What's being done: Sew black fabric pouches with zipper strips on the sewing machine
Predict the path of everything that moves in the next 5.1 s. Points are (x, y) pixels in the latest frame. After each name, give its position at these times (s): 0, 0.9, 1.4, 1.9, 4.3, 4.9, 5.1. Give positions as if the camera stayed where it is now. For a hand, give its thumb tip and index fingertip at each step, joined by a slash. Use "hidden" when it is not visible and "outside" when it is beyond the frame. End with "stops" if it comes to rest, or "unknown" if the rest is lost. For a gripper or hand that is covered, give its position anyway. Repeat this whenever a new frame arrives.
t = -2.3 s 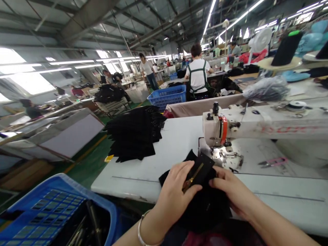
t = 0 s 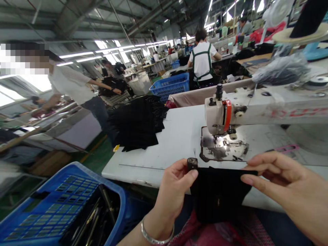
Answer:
black fabric zipper pouch: (219, 193) (192, 161) (197, 151) stops
left hand: (197, 170)/(196, 165) (206, 142)/(208, 143) unknown
right hand: (243, 177)/(248, 166) (221, 153)/(208, 150) (221, 148)/(211, 144) (222, 153)/(212, 147) unknown

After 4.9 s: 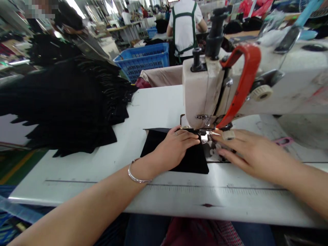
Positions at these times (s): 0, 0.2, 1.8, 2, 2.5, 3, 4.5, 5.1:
black fabric zipper pouch: (175, 150) (175, 151) (175, 151) (175, 149) (172, 145) (172, 147) (173, 136) (172, 132)
left hand: (187, 147)/(201, 144) (186, 147)/(201, 145) (186, 148)/(200, 145) (186, 145)/(199, 143) (190, 158)/(199, 154) (191, 157)/(202, 151) (201, 154)/(203, 156) (195, 151)/(203, 152)
right hand: (227, 154)/(217, 143) (210, 143)/(203, 136) (231, 145)/(222, 135) (222, 151)/(217, 144) (211, 170)/(209, 162) (209, 170)/(202, 170) (213, 160)/(206, 160) (212, 157)/(203, 152)

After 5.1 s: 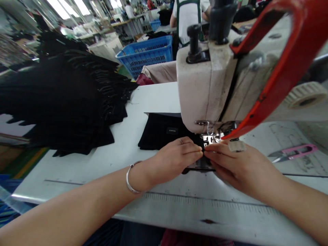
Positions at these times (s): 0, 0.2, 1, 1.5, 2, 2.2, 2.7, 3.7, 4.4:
black fabric zipper pouch: (171, 134) (170, 130) (170, 122) (162, 134) (187, 189) (185, 188) (185, 177) (186, 180) (187, 180)
left hand: (196, 157)/(205, 158) (199, 153)/(203, 152) (199, 142)/(202, 143) (193, 141)/(199, 146) (196, 157)/(204, 149) (195, 152)/(202, 145) (199, 226)/(208, 206) (200, 238)/(217, 234) outside/(219, 239)
right hand: (215, 164)/(206, 157) (213, 158)/(206, 152) (212, 154)/(208, 152) (213, 159)/(205, 154) (216, 164)/(203, 159) (216, 164)/(203, 158) (230, 209)/(213, 203) outside/(218, 245) (228, 245)/(222, 240)

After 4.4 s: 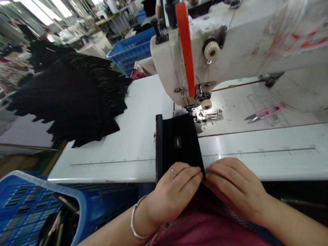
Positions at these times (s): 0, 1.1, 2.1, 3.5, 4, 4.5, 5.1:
black fabric zipper pouch: (179, 147) (174, 127) (170, 104) (172, 140) (168, 133) (167, 130) (167, 130)
left hand: (195, 188)/(204, 180) (187, 163)/(193, 160) (187, 122)/(190, 122) (181, 125)/(190, 122) (194, 145)/(194, 139) (192, 143)/(193, 134) (189, 142)/(191, 133)
right hand: (211, 183)/(207, 180) (203, 159)/(195, 161) (199, 130)/(192, 122) (208, 129)/(191, 127) (205, 130)/(195, 130) (205, 129)/(196, 130) (203, 131)/(192, 127)

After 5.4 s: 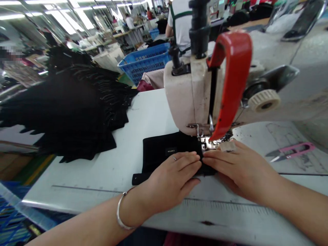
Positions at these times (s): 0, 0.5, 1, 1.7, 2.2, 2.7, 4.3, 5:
black fabric zipper pouch: (172, 157) (169, 142) (169, 129) (170, 138) (171, 137) (171, 136) (170, 132) outside
left hand: (201, 181)/(204, 164) (199, 159)/(202, 148) (190, 151)/(195, 143) (195, 155)/(201, 154) (199, 155)/(201, 156) (200, 153)/(202, 153) (198, 147)/(201, 149) outside
right hand: (218, 165)/(205, 161) (216, 158)/(202, 148) (217, 151)/(218, 150) (211, 157)/(207, 155) (210, 153)/(206, 154) (212, 152)/(207, 153) (209, 147)/(205, 147) unknown

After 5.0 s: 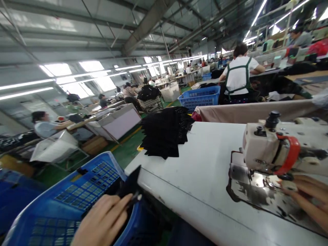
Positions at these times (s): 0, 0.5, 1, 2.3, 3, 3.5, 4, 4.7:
black fabric zipper pouch: hidden (160, 128) (170, 117) outside outside outside (220, 202) (221, 182)
left hand: (126, 217)/(141, 210) (163, 123)/(162, 115) (169, 106)/(172, 101) (244, 239)/(238, 218) (232, 223)/(225, 208) (230, 219)/(226, 206) (249, 198)/(257, 202) (241, 167)/(241, 160)

